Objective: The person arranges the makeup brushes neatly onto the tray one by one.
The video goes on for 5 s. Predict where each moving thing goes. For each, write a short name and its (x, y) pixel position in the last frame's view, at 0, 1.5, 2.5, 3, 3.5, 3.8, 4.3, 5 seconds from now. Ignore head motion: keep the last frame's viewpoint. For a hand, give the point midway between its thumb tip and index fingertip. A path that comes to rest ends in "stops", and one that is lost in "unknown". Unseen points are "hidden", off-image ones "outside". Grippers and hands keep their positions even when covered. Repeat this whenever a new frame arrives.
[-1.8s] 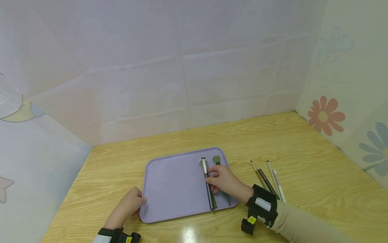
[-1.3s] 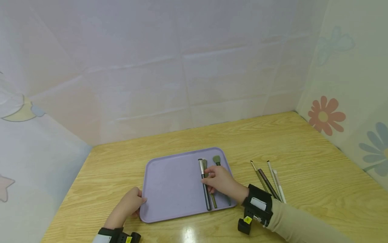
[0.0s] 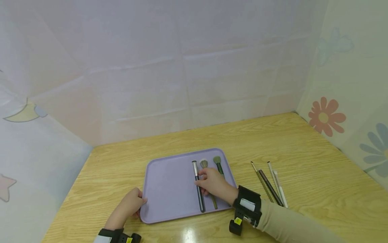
right hand: (200, 181) (197, 188) (215, 180) (229, 179) (238, 179) (244, 179) (253, 178) (262, 178)

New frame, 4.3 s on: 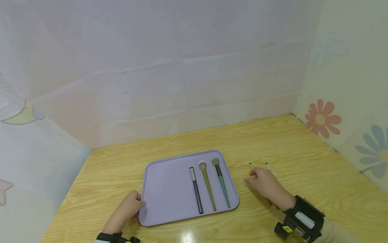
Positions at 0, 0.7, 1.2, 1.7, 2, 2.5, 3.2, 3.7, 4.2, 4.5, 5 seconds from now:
short dark brown makeup brush: (268, 187) (268, 187) (268, 187) (269, 188) (269, 189) (269, 188) (265, 179) (259, 176) (252, 174) (249, 174) (244, 176)
right hand: (252, 179) (260, 180) (266, 181) (268, 183) (268, 185) (269, 182) (267, 171) (261, 168) (254, 168) (251, 168) (247, 169)

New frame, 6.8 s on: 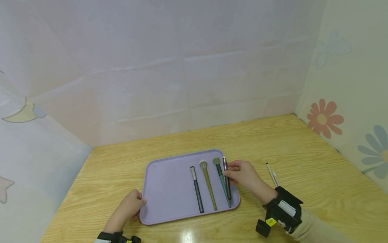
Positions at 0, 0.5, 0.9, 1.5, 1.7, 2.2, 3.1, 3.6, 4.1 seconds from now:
short dark brown makeup brush: (227, 178) (223, 179) (220, 179) (215, 180) (214, 180) (209, 182) (201, 185) (197, 187) hidden
right hand: (229, 172) (225, 172) (223, 172) (218, 173) (216, 173) (212, 175) (204, 179) (200, 181) unknown

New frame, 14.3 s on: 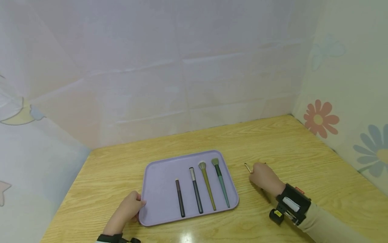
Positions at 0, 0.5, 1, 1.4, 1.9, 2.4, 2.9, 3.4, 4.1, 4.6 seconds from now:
thin golden-brown makeup brush: (258, 182) (257, 179) (252, 174) (251, 171) (249, 171) (244, 172) (240, 173) (233, 175) (225, 177) (218, 178)
right hand: (260, 180) (259, 177) (255, 166) (254, 166) (252, 168) (249, 168) (245, 170) (239, 170) (229, 172) (222, 174)

